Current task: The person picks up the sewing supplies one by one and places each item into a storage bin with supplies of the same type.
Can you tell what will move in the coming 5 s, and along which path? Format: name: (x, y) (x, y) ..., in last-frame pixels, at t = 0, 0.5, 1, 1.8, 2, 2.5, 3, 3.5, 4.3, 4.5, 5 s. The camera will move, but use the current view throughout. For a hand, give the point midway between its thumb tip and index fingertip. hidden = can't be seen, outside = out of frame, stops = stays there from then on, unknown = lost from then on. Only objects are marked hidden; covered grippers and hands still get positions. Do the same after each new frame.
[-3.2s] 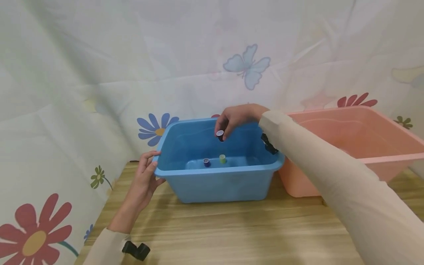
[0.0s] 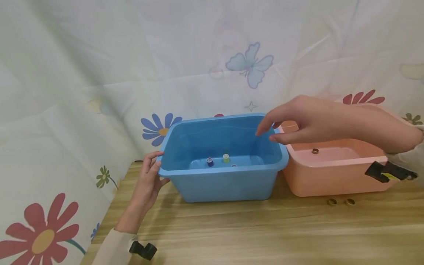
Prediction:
right hand: (259, 140) (261, 162) (263, 196) (292, 208) (302, 206) (329, 198) (341, 195) (342, 201) stops

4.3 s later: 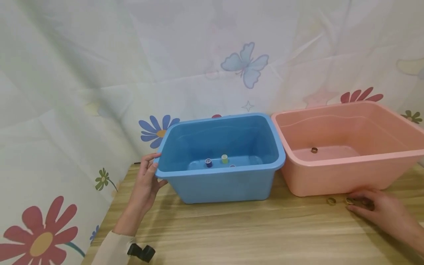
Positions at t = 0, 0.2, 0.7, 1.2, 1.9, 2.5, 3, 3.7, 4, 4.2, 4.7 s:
gold ring thimble: (349, 201) (349, 201) (349, 201) (355, 197) (346, 195) (331, 189) (332, 163) (339, 145) (340, 142) (338, 138) (331, 130)
right hand: (340, 202) (340, 201) (340, 200) (343, 197) (338, 196) (324, 191) (322, 166) (329, 146) (329, 144) (328, 141) (322, 131)

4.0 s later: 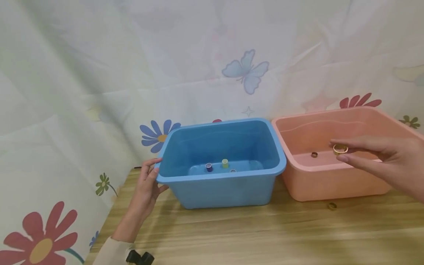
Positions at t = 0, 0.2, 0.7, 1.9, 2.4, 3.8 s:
gold ring thimble: (341, 148) (338, 144) (332, 135) (316, 111) (309, 112) (300, 115)
right hand: (329, 149) (328, 146) (323, 136) (308, 115) (302, 117) (292, 120)

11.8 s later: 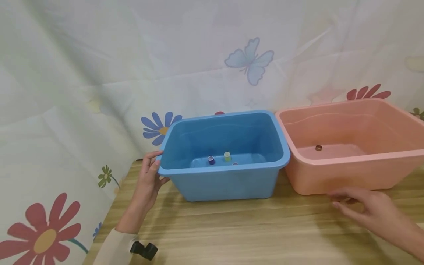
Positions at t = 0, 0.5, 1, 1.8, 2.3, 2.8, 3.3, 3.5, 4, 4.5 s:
gold ring thimble: (335, 199) (335, 199) (335, 199) (333, 207) (332, 208) (335, 203) (336, 202) (338, 199) (334, 192) (337, 185)
right hand: (324, 199) (334, 200) (332, 201) (325, 207) (325, 207) (325, 203) (327, 202) (329, 201) (326, 195) (330, 188)

